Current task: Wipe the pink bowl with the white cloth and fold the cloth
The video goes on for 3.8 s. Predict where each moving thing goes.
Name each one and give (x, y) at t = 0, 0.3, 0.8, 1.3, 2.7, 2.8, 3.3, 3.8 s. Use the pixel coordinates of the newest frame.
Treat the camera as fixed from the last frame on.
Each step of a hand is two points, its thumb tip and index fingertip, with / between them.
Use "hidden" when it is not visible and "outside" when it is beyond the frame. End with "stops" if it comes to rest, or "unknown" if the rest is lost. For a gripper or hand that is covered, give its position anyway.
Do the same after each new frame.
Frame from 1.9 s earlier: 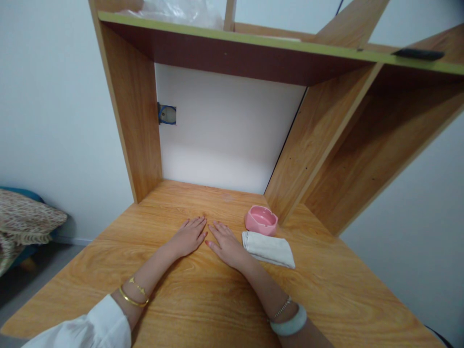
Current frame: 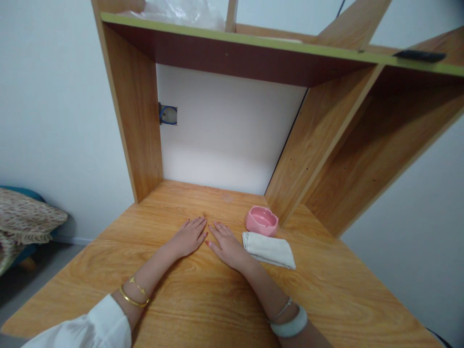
pink bowl: (262, 220) (262, 220) (262, 220) (262, 220) (254, 217) (244, 216) (198, 221) (177, 210)

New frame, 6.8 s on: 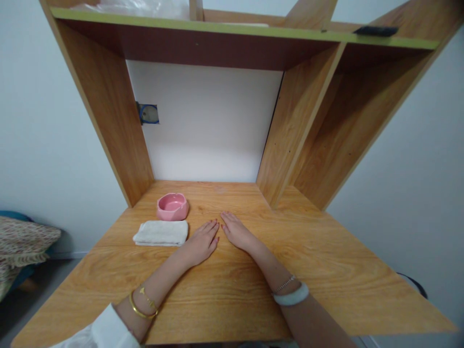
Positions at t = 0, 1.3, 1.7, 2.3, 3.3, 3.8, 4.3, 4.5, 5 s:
pink bowl: (173, 207) (173, 207) (173, 207) (173, 207) (171, 208) (170, 210) (193, 216) stops
white cloth: (162, 233) (162, 233) (162, 233) (224, 218) (247, 209) (260, 212) (240, 207) (244, 206) (237, 206)
left hand: (218, 240)/(220, 226) (218, 237)/(224, 228) (171, 200)/(180, 192) (160, 199)/(162, 196) (164, 206)/(164, 204) (165, 208)/(167, 206) (185, 213)/(190, 209) (187, 215)/(193, 207) (187, 216)/(194, 211)
right hand: (222, 225)/(219, 216) (223, 226)/(218, 216) (198, 233)/(197, 221) (243, 208)/(241, 212) (276, 206)/(271, 203) (238, 212)/(237, 214) (249, 198)/(248, 200) (252, 188)/(252, 191) (234, 176)/(235, 177)

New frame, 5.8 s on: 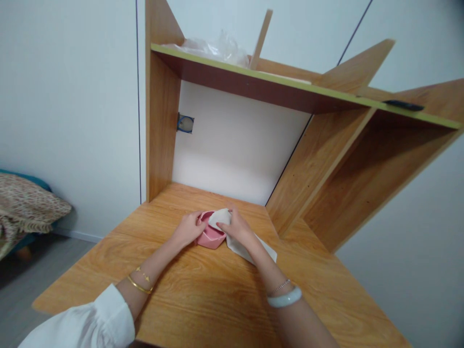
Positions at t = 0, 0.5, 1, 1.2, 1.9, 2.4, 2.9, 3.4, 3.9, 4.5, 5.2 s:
pink bowl: (210, 232) (219, 231) (219, 228) (220, 229) (223, 221) (219, 228) (226, 218) (221, 227) (224, 218) (221, 223) (219, 225)
white cloth: (238, 242) (258, 251) (260, 251) (261, 249) (258, 251) (261, 252) (258, 252) stops
left hand: (203, 225)/(210, 217) (217, 226)/(212, 210) (218, 235)/(217, 218) (216, 237)/(218, 217) (224, 237)/(214, 210) (216, 237)/(216, 215) (224, 236)/(215, 212) (218, 237)/(216, 212) (223, 236)/(214, 213) (218, 232)/(212, 205) (216, 235)/(214, 208)
right hand: (219, 224)/(226, 212) (231, 232)/(228, 225) (230, 229)/(231, 223) (232, 227)/(237, 215) (235, 226)/(233, 218) (230, 230)/(235, 215) (235, 225)/(231, 220) (231, 228)/(236, 214) (232, 225)/(230, 221) (233, 225)/(235, 215) (230, 227)/(237, 213)

